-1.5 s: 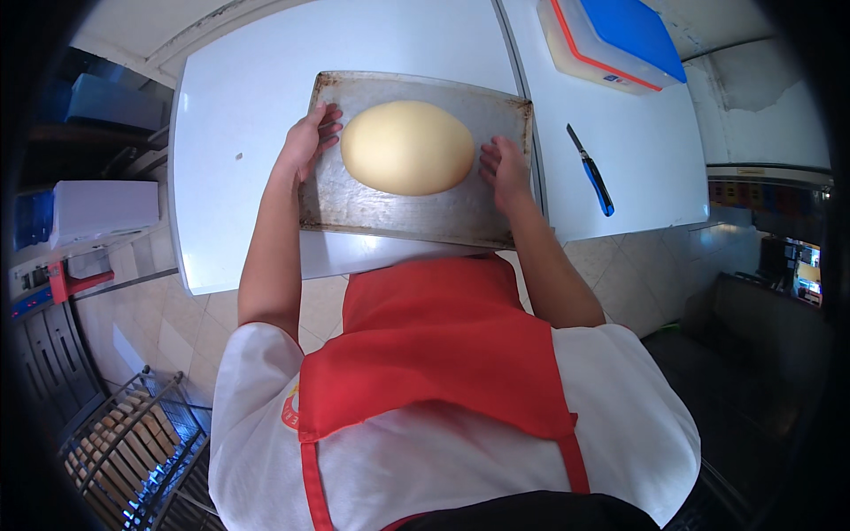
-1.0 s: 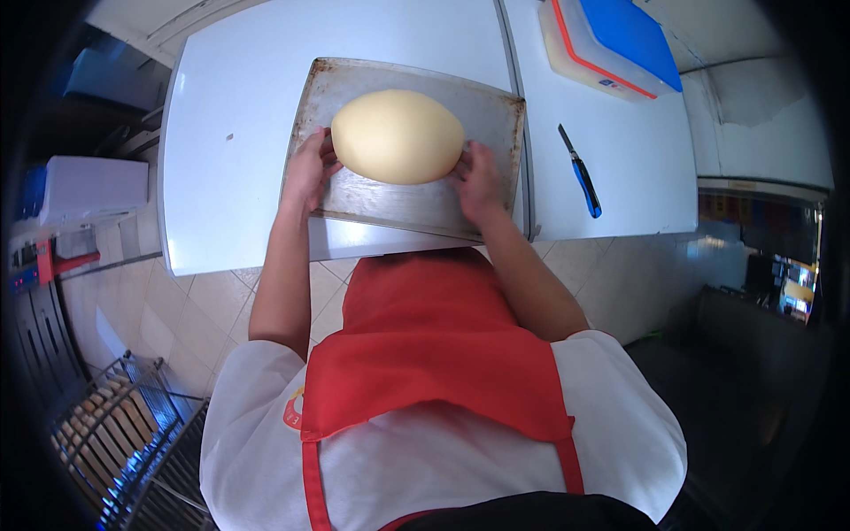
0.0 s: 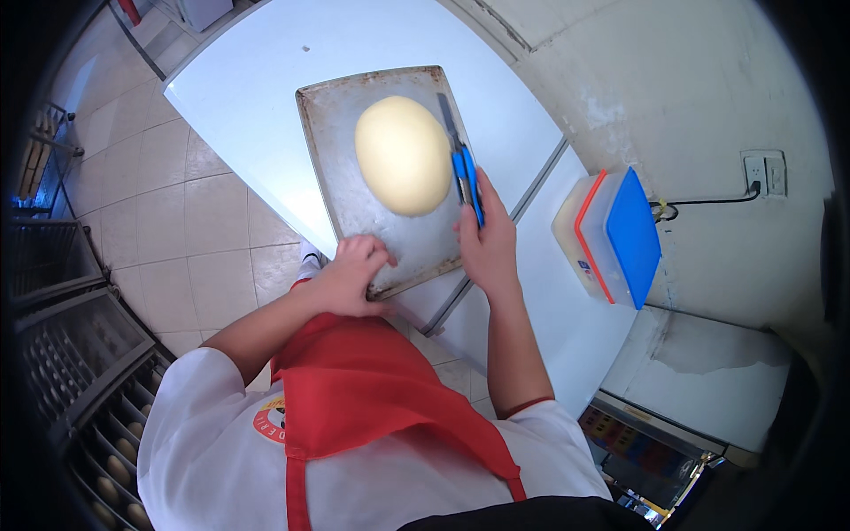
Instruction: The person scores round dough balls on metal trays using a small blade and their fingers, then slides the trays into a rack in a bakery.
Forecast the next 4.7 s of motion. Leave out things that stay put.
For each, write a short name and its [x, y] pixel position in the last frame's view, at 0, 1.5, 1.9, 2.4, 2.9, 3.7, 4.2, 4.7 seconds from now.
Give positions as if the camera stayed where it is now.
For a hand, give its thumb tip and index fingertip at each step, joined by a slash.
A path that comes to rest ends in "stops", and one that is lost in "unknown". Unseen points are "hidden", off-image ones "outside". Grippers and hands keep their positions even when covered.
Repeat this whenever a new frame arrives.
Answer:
rusty-edged metal baking tray: [388, 179] [393, 191] [400, 195] [392, 171] stops
blue and black utility knife: [462, 162] [416, 227] [435, 294] [520, 313] hidden hidden hidden [517, 323]
left hand: [386, 298]/[389, 255] [379, 117]/[368, 102] [383, 232]/[375, 184] [336, 257]/[347, 176] [418, 104]/[416, 106] [411, 105]/[415, 101] [406, 106]/[413, 96] [404, 118]/[409, 107]
right hand: [469, 209]/[477, 175] [424, 289]/[433, 248] [445, 335]/[455, 307] [506, 322]/[519, 309] [436, 112]/[433, 109] [435, 124]/[436, 116] [437, 126]/[439, 117] [431, 132]/[435, 136]

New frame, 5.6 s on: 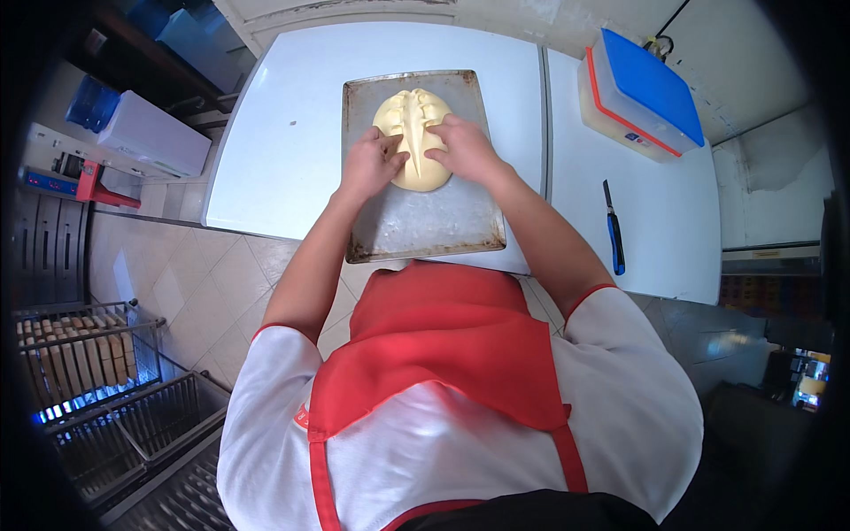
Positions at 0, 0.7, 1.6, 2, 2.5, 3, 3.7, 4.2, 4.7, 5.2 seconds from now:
rusty-edged metal baking tray: [420, 163] [420, 163] [420, 163] [421, 158] [408, 187] [228, 422] [176, 513] [141, 454] [149, 457] [167, 478]
oval dough ball: [414, 139] [417, 140] [421, 130] [416, 137] [398, 162] [175, 409] [141, 518] [114, 455] [116, 444] [133, 465]
left hand: [408, 152]/[402, 137] [412, 171]/[406, 159] [426, 178]/[421, 174] [351, 192]/[342, 195] [338, 227]/[342, 235] [181, 499]/[195, 491] unknown
right hand: [436, 147]/[435, 133] [438, 168]/[439, 153] [437, 178]/[440, 174] [487, 146]/[501, 135] [463, 136]/[458, 138] [231, 337]/[209, 344] [155, 461]/[152, 472] [146, 413]/[143, 420] [150, 410]/[145, 416] [142, 424]/[142, 433]

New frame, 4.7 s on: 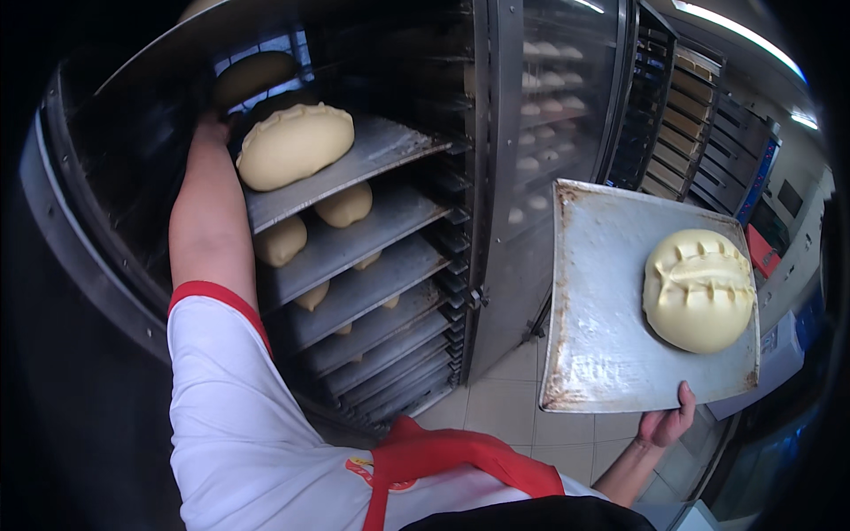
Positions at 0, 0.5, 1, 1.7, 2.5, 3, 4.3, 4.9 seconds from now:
rusty-edged metal baking tray: [651, 299] [622, 293] [537, 254] [382, 81] hidden hidden hidden hidden
oval dough ball: [699, 291] [658, 260] [569, 183] [379, 52] hidden hidden hidden hidden
grey metal baking tray: hidden [332, 85] [458, 55] [149, 439] outside stops
oval dough ball: hidden [316, 64] [292, 43] hidden hidden hidden hidden hidden
left hand: [208, 99]/[214, 97] [246, 111]/[269, 104] unknown
right hand: [686, 387]/[683, 360] [679, 341]/[668, 317] [616, 261]/[598, 233] [389, 57]/[383, 54] [342, 511]/[356, 502] outside unknown

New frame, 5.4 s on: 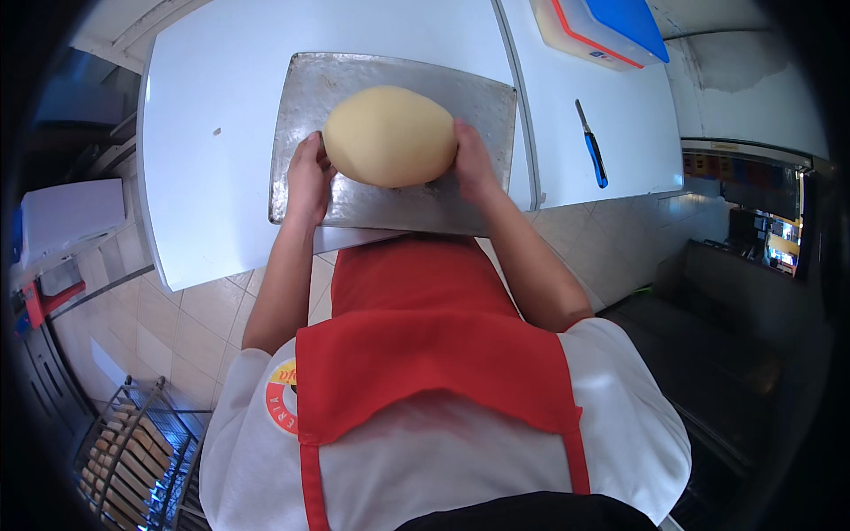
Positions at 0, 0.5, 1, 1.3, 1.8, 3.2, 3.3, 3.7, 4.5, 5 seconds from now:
blue and black utility knife: [592, 145] [586, 140] [525, 102] [384, 126] [381, 126] [583, 130] [587, 131] [592, 142] stops
grey metal baking tray: [394, 143] [394, 152] [400, 155] [400, 166] [400, 166] [398, 140] [396, 140] stops
oval dough ball: [389, 137] [397, 145] [392, 144] [393, 152] [393, 152] [390, 129] [389, 130] [382, 124] stops
left hand: [308, 135]/[324, 135] [313, 211]/[290, 210] [315, 213]/[295, 217] [335, 166]/[302, 170] [351, 139]/[316, 141] [461, 243]/[408, 200] [436, 232]/[377, 202] [315, 107]/[308, 109] [329, 115]/[313, 112] [337, 122]/[318, 119]
right hand: [458, 119]/[446, 122] [590, 162]/[603, 147] [537, 122]/[526, 100] [426, 116]/[394, 95] [422, 111]/[393, 102] [595, 161]/[597, 140] [596, 153]/[598, 134] [371, 66]/[365, 69] [349, 80]/[334, 79] [362, 84]/[345, 81]

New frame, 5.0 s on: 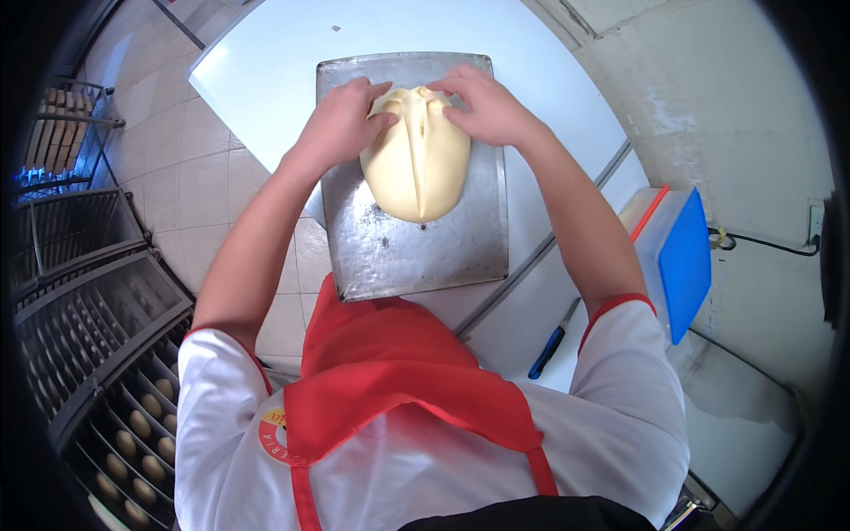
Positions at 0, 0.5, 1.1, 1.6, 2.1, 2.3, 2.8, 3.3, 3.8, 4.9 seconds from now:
grey metal baking tray: [414, 175] [414, 175] [414, 175] [414, 175] [414, 175] [414, 175] [414, 175] [428, 169] [328, 187] hidden
oval dough ball: [416, 154] [418, 157] [413, 161] [414, 160] [416, 162] [415, 156] [419, 151] [431, 144] [326, 157] hidden
left hand: [391, 117]/[385, 100] [397, 131]/[391, 117] [401, 153]/[395, 138] [404, 181]/[398, 170] [408, 206]/[402, 190] [411, 194]/[403, 185] [422, 207]/[416, 203] [334, 208]/[331, 207] [243, 235]/[247, 228] [310, 420]/[310, 419]
right hand: [441, 115]/[435, 100] [438, 130]/[442, 115] [438, 152]/[440, 143] [436, 177]/[440, 166] [437, 203]/[444, 188] [437, 191]/[442, 184] [429, 205]/[437, 195] [503, 168]/[515, 162] [441, 157]/[423, 146] unknown

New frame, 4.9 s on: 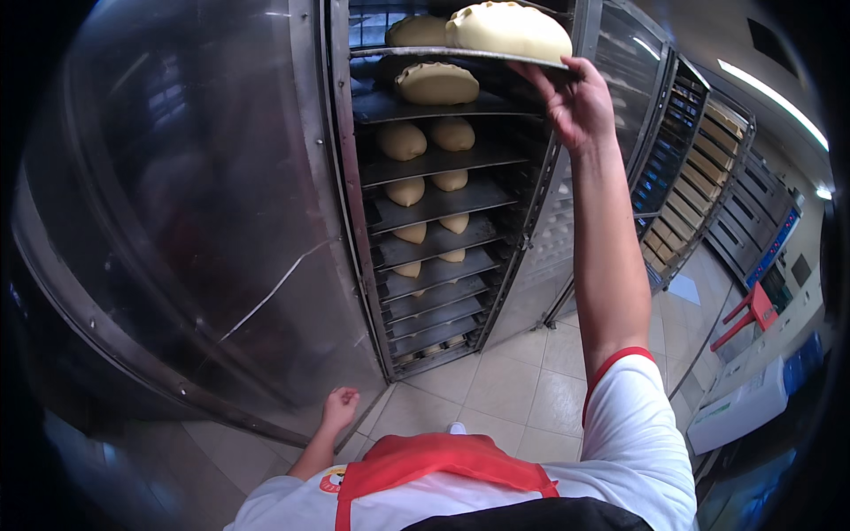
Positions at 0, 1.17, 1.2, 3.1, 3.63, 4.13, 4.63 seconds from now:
oval dough ball: [509, 32] [463, 34] [464, 36] hidden hidden hidden hidden
oval dough ball: hidden outside outside [647, 515] outside outside outside
left hand: [357, 395]/[356, 393] [373, 389]/[371, 388] [377, 386]/[375, 385] [574, 475]/[573, 493] [501, 529]/[494, 524] outside outside
right hand: [565, 59]/[540, 48] [494, 49]/[474, 50] [493, 49]/[473, 53] outside outside outside outside

